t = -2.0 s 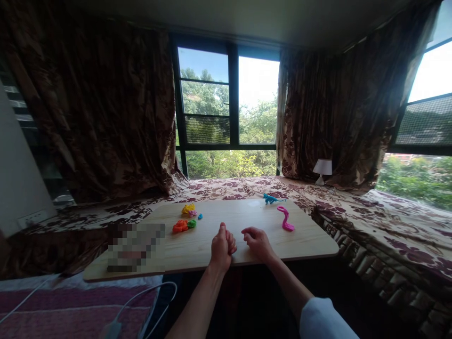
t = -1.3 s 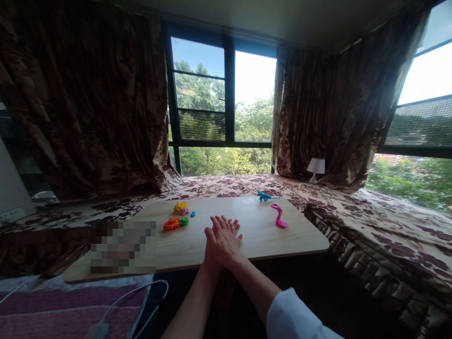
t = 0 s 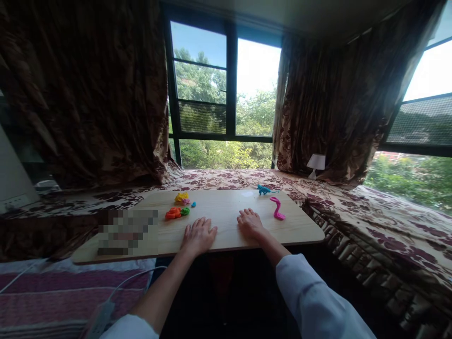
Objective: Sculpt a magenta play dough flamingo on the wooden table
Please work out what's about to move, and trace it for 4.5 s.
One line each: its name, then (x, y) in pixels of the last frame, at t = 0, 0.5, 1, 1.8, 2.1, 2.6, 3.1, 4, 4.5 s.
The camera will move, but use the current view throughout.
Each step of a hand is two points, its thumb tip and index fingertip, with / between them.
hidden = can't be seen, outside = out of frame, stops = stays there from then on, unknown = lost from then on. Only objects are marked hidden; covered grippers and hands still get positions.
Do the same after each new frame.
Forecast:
right hand: (240, 218)/(240, 212) (229, 225)/(231, 217) (243, 232)/(244, 221) (241, 234)/(242, 222) (233, 224)/(232, 217) unknown

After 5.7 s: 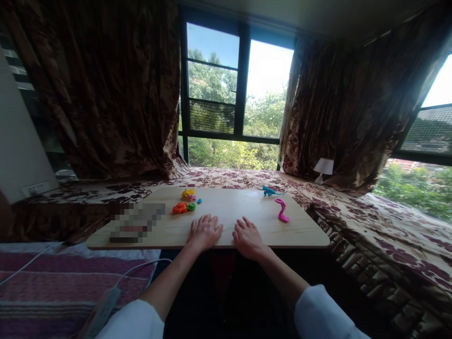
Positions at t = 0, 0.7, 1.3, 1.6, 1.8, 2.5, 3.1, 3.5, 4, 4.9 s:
magenta play dough ball: hidden hidden hidden hidden hidden (244, 225) (234, 221) (234, 222) (237, 220) (243, 217)
left hand: (221, 225)/(217, 218) (220, 225)/(217, 218) (220, 225)/(218, 219) (221, 225)/(219, 219) (221, 225)/(219, 219) (225, 218)/(226, 216) (233, 220)/(234, 219) (234, 221)/(235, 221) (234, 222)/(234, 224) (226, 216)/(227, 215)
right hand: (234, 233)/(234, 226) (242, 232)/(243, 222) (245, 217)/(245, 213) (244, 230)/(245, 221) (240, 226)/(240, 220) (247, 226)/(247, 223) (234, 224)/(232, 218) (235, 225)/(233, 221) (235, 226)/(232, 224) (244, 218)/(242, 215)

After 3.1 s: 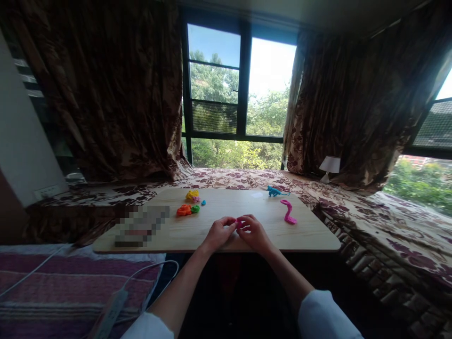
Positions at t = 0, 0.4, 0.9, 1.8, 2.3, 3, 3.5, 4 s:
magenta play dough ball: (239, 224) (239, 225) (243, 223) (249, 219) (250, 220) (258, 225) hidden hidden
left hand: (238, 223)/(239, 222) (239, 224)/(241, 224) (239, 224)/(240, 227) (231, 219)/(232, 217) (230, 220)/(230, 217) stops
right hand: (240, 227)/(237, 221) (240, 228)/(238, 223) (240, 229)/(237, 227) (250, 220)/(248, 217) (250, 221)/(247, 217) (257, 224)/(253, 222) (257, 225)/(257, 229) (259, 225)/(258, 227)

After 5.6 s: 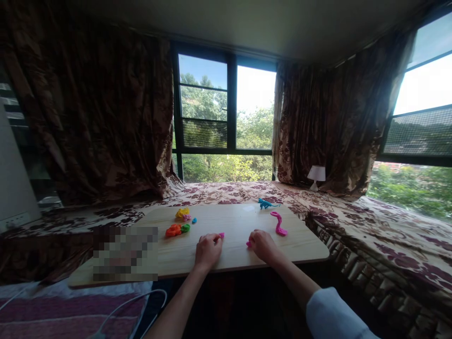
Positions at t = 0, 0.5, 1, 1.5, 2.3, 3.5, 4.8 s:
right hand: (251, 243)/(251, 247) (247, 241)/(245, 239) (233, 250)/(232, 240) (241, 257)/(239, 244) (242, 256)/(243, 243) (230, 242)/(234, 233) (240, 242)/(241, 233)

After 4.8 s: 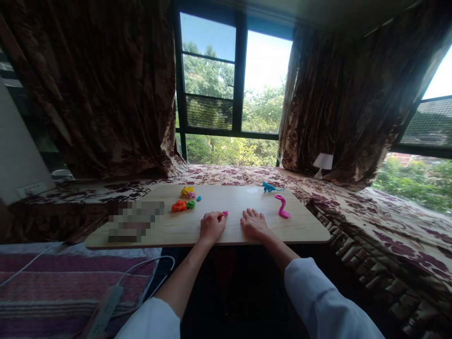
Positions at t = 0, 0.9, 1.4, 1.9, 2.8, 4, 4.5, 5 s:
magenta play dough ball: hidden hidden hidden (250, 219) (262, 222) (267, 227) hidden hidden
small magenta play dough piece: (225, 214) (226, 214) (225, 214) (224, 209) (252, 215) (216, 215) stops
left hand: (224, 216)/(226, 217) (225, 216)/(226, 218) (223, 215)/(222, 209) (226, 210)/(226, 210) (253, 216)/(252, 214) (216, 214)/(217, 210) stops
right hand: (243, 219)/(245, 211) (243, 216)/(244, 209) (248, 230)/(248, 220) (246, 206)/(242, 208) (264, 223)/(260, 220) (267, 223)/(271, 231) (263, 216)/(264, 222) (245, 227)/(241, 222)

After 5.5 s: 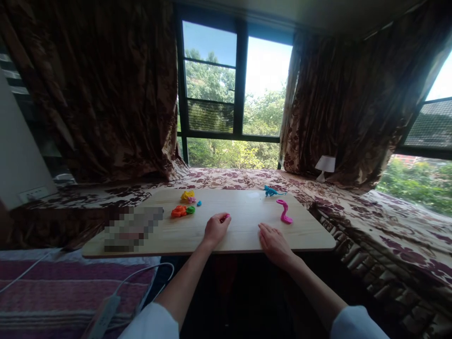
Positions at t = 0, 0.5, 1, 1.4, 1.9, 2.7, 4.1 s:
magenta play dough ball: hidden (252, 221) (251, 225) (249, 226) (250, 226) (246, 216) (262, 223)
left hand: (231, 217)/(231, 217) (242, 219)/(243, 215) (222, 223)/(224, 220) (223, 219)/(226, 216) (214, 235)/(211, 224) (246, 212)/(247, 215) (250, 225)/(253, 226)
right hand: (261, 234)/(258, 224) (254, 226)/(248, 217) (254, 226)/(247, 221) (253, 226)/(247, 222) (252, 228)/(244, 222) (248, 217)/(246, 215) (282, 196)/(282, 195)

